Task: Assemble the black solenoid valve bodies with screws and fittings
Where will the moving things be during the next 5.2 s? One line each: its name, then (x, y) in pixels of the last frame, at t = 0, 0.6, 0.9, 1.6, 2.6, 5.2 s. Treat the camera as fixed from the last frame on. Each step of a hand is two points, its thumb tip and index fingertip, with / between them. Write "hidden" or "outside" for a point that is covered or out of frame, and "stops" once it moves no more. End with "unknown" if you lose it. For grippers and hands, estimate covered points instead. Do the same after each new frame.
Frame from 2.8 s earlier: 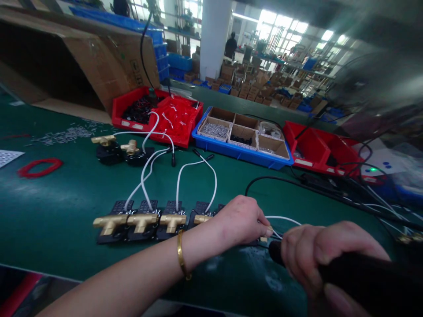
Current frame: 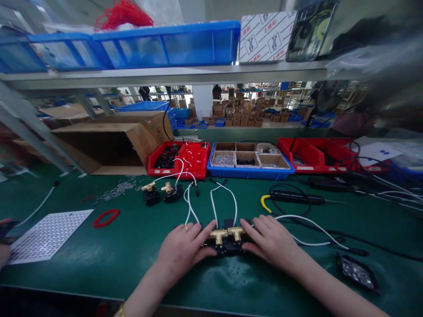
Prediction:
black solenoid valve with brass fitting: (174, 243) (179, 236) (180, 224) (181, 219) (181, 227) (180, 222)
black solenoid valve with brass fitting: (193, 240) (197, 234) (198, 222) (197, 217) (199, 224) (199, 221)
black solenoid valve with brass fitting: (217, 240) (215, 232) (215, 219) stops
black solenoid valve with brass fitting: (234, 238) (233, 229) (231, 218) (230, 216) (233, 218) (230, 215)
black solenoid valve with brass fitting: (251, 234) (251, 228) (248, 217) (247, 215) (249, 218) (247, 215)
black solenoid valve with brass fitting: (272, 234) (269, 229) (264, 218) (263, 215) (265, 222) (263, 215)
left hand: (215, 251)/(214, 224) (216, 217)/(218, 214) (217, 205)/(214, 211) (212, 200)/(213, 200) (201, 215)/(206, 211) (187, 232)/(196, 225)
right hand: (244, 242)/(241, 224) (234, 211)/(233, 210) (230, 203)/(238, 208) (233, 195)/(237, 197) (251, 209)/(247, 207) (241, 154)/(243, 153)

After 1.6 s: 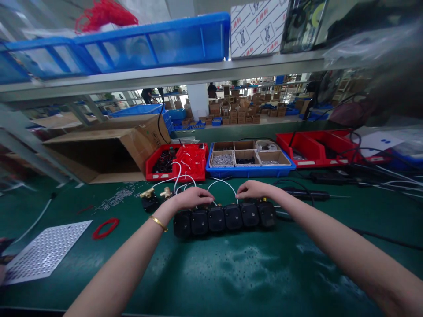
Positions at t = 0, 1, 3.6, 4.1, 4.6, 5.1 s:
black solenoid valve with brass fitting: (182, 224) (184, 232) (182, 228) stops
small black plastic parts: hidden hidden (243, 152) (248, 253) (264, 240) (263, 212)
left hand: (214, 202)/(214, 201) (203, 219)/(208, 214) (189, 239)/(199, 230) (245, 240)/(250, 227) unknown
right hand: (235, 195)/(239, 197) (254, 209)/(250, 207) (240, 152)/(242, 152) (256, 257)/(244, 248) (270, 242)/(266, 235) (267, 214)/(266, 214)

